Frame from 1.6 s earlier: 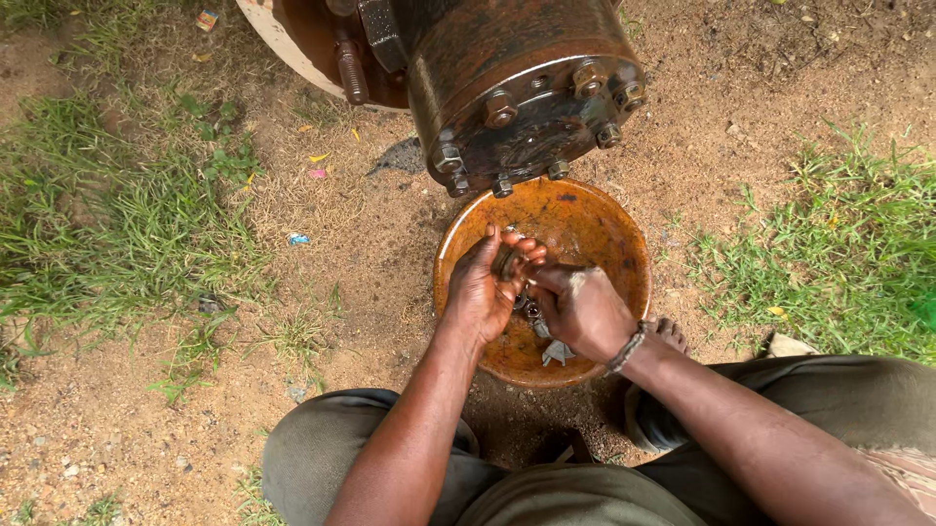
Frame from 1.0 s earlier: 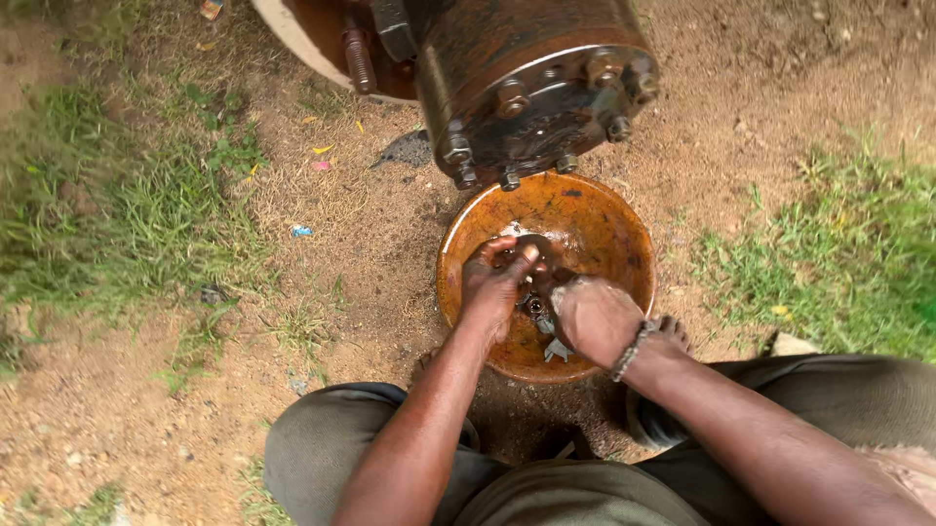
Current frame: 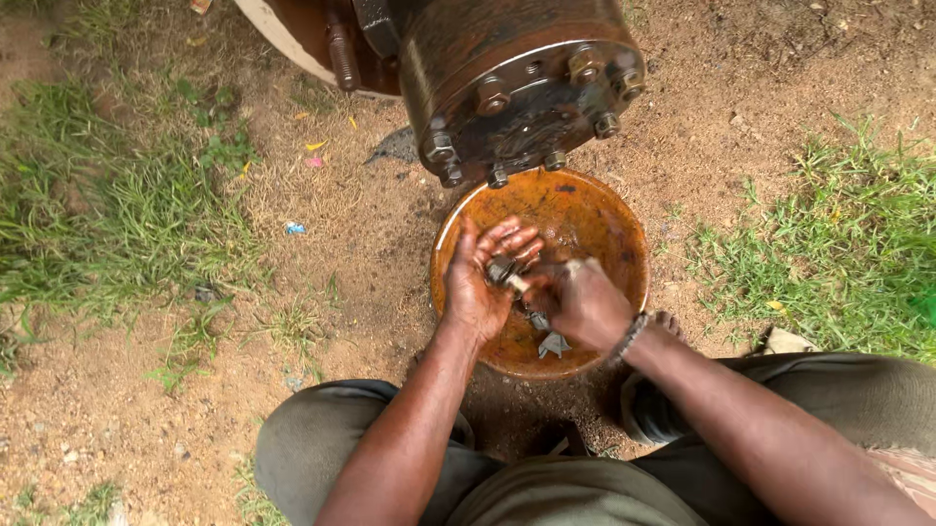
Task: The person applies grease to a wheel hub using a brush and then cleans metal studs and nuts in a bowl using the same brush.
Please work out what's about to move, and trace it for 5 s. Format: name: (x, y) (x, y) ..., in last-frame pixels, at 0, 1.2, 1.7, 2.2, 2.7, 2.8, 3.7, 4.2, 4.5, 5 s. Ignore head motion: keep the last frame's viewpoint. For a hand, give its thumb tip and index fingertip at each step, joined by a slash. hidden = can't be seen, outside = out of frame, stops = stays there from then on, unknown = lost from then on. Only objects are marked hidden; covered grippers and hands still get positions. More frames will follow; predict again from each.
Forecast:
white toothbrush: (544, 300) (587, 280) (565, 263) (543, 279) (523, 292) (523, 303) (540, 284) (549, 274) (539, 279) (567, 313)
metal wheel nut: (500, 269) (531, 249) (513, 240) (513, 239) hidden hidden hidden (508, 248) stops
left hand: (461, 228)/(510, 227) (520, 236)/(529, 226) (494, 225)/(497, 232) (516, 240)/(514, 217) (503, 239)/(501, 232) (495, 234)/(497, 228) (505, 246)/(504, 235) (519, 258)/(514, 229) stops
right hand: (539, 295)/(524, 283) (563, 255)/(548, 235) (557, 267)/(545, 242) (555, 267)/(534, 260) (546, 299)/(528, 289) (532, 309)/(511, 292) (541, 297)/(534, 308) (554, 275)/(548, 280) (548, 273)/(540, 282) (537, 273)/(533, 278)

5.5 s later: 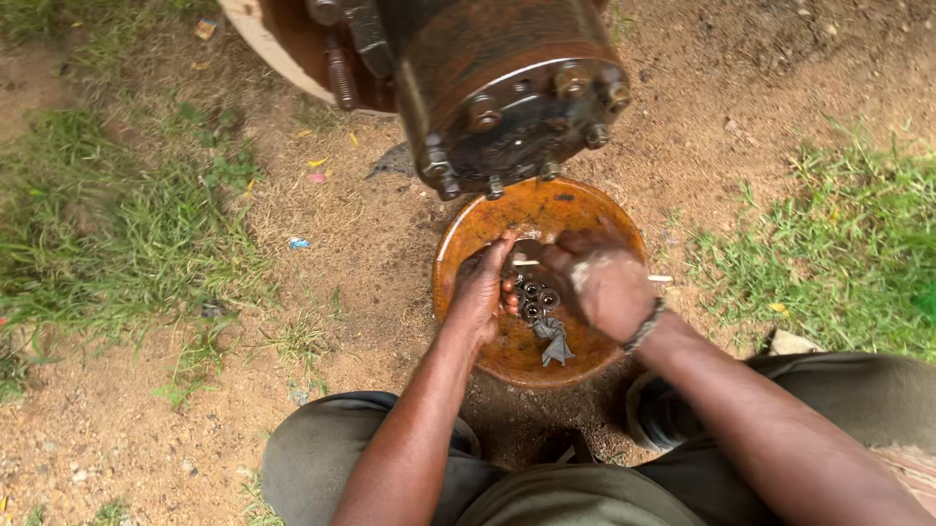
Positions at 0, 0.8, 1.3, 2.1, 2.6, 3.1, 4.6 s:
white toothbrush: (585, 270) (590, 265) (597, 293) (555, 272) (576, 256) hidden hidden
left hand: (503, 239)/(518, 244) (510, 236)/(511, 255) (493, 243)/(491, 228) (464, 251)/(478, 248) (505, 241)/(509, 237) (515, 242)/(524, 237) (473, 245)/(475, 242)
right hand: (543, 263)/(535, 250) (574, 261)/(568, 261) (574, 269)/(580, 283) (577, 258)/(586, 268) (594, 263)/(579, 251) (564, 307)/(549, 300) (532, 304)/(520, 290)

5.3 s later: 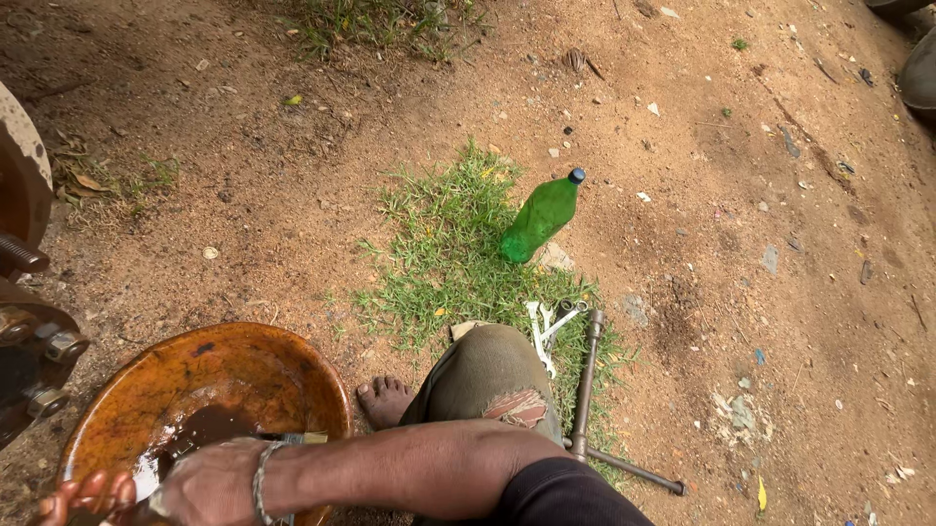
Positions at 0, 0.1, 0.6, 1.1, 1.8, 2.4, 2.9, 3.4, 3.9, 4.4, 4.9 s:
white toothbrush: hidden hidden (159, 472) (185, 468) (228, 483) outside outside (137, 503) (183, 466) (184, 467) (196, 496)
metal wheel nut: (88, 516) (103, 498) hidden hidden (100, 484) (108, 494) (97, 486) (96, 489) (96, 493) (123, 507) (124, 499)
left hand: (86, 464)/(87, 452) (93, 459)/(95, 445) (98, 483)/(118, 482) (73, 475)/(124, 470) (76, 488)/(80, 453) (63, 491)/(95, 471) (49, 487)/(81, 464) (61, 485)/(84, 462) (40, 491)/(89, 470) (62, 488)/(114, 473) (88, 469)/(113, 462)
right hand: (170, 515)/(174, 512) (170, 502)/(182, 494) (222, 459)/(227, 460) (223, 448)/(215, 450) (208, 485)/(161, 481) outside/(157, 519) (220, 522)/(145, 512) (184, 494)/(122, 492) (221, 488)/(181, 474) (196, 478)/(182, 477) (193, 490)/(164, 486)

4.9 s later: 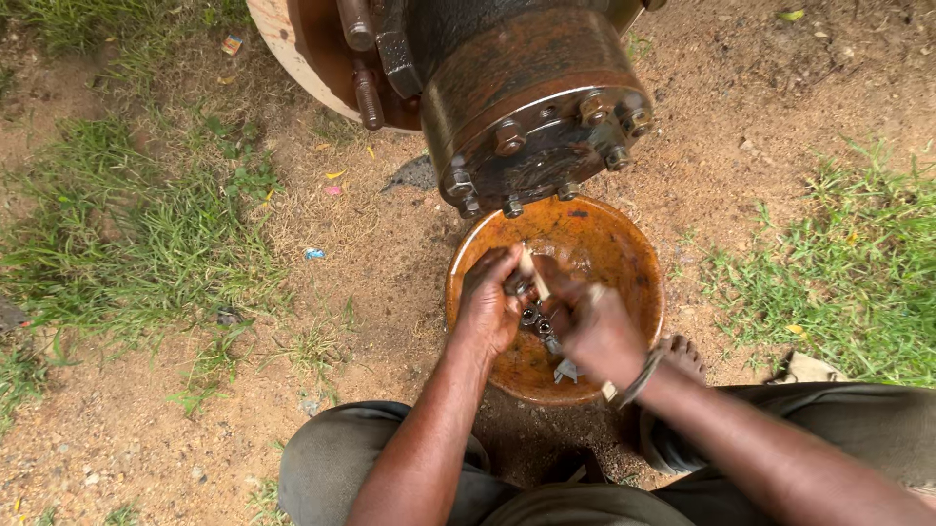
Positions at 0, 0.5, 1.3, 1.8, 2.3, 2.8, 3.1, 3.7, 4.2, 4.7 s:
white toothbrush: (556, 313) (548, 309) (522, 315) (546, 304) (551, 308) (544, 310) (540, 335) (543, 322) (545, 320) (540, 326)
metal wheel nut: (516, 281) (512, 276) (501, 264) (510, 260) (525, 282) (524, 278) (519, 274) (512, 266) (518, 263) (518, 257)
left hand: (512, 247)/(521, 252) (499, 246)/(521, 240) (478, 241)/(512, 237) (477, 238)/(514, 238) (520, 244)/(532, 239) (509, 246)/(518, 240) (505, 242)/(516, 237) (482, 231)/(510, 238) (502, 234)/(522, 243) (481, 241)/(526, 244)
right hand: (556, 307)/(542, 291) (551, 303)/(532, 281) (531, 326)/(513, 278) (554, 327)/(539, 282) (568, 321)/(548, 292) (557, 319)/(536, 277) (557, 346)/(543, 294) (552, 345)/(537, 290) (559, 351)/(544, 323) (554, 341)/(540, 294)

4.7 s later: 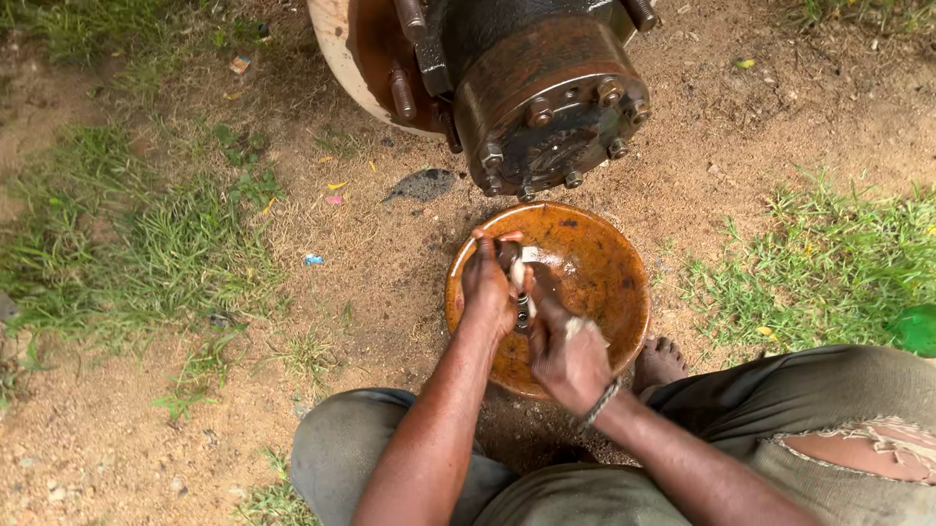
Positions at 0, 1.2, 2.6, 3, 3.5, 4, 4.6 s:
white toothbrush: (531, 307) (524, 296) (575, 323) (560, 324) (547, 313) (568, 303) (536, 288)
metal wheel nut: (507, 256) (500, 259) (517, 264) (500, 255) (490, 265) (488, 249) (489, 257)
left hand: (475, 239)/(514, 244) (475, 242)/(505, 241) (527, 286)/(520, 251) (511, 264)/(496, 247) (483, 254)/(482, 265) (469, 232)/(479, 233) (475, 235)/(491, 235)
right hand: (543, 320)/(531, 279) (536, 307)/(517, 282) (566, 319)/(560, 306) (568, 315)/(577, 315) (552, 307)/(551, 312) (570, 300)/(551, 288) (545, 309)/(520, 286)

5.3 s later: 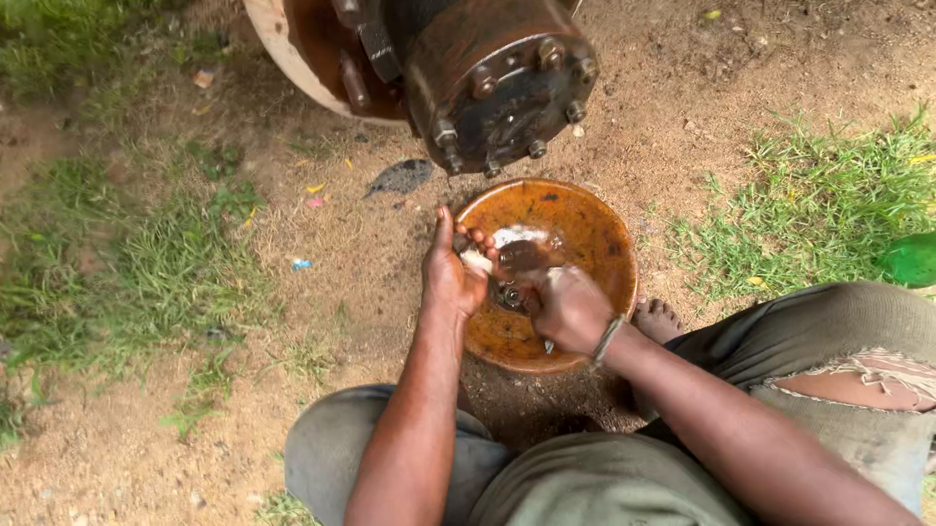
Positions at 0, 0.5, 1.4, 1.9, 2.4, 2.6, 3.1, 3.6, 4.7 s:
white toothbrush: (509, 282) (498, 271) (503, 296) (506, 309) (513, 302) (521, 295) (511, 284) (515, 315) (493, 305)
metal wheel nut: (464, 245) (466, 248) (462, 262) (470, 268) (476, 268) (473, 269) (473, 264) (455, 258) (468, 260)
left hand: (439, 214)/(460, 233) (435, 208)/(461, 234) (410, 218)/(453, 231) (426, 222)/(466, 235) (424, 230)/(467, 240) (419, 217)/(468, 226) (420, 210)/(472, 215) (391, 217)/(440, 220) (432, 222)/(456, 227)
right hand: (528, 299)/(506, 287) (519, 299)/(497, 270) (524, 305)/(521, 307) (524, 314)/(504, 298) (535, 309)/(529, 309) (524, 309)/(500, 285) (527, 293)/(504, 266) (520, 315)/(498, 298) (522, 304)/(503, 297)

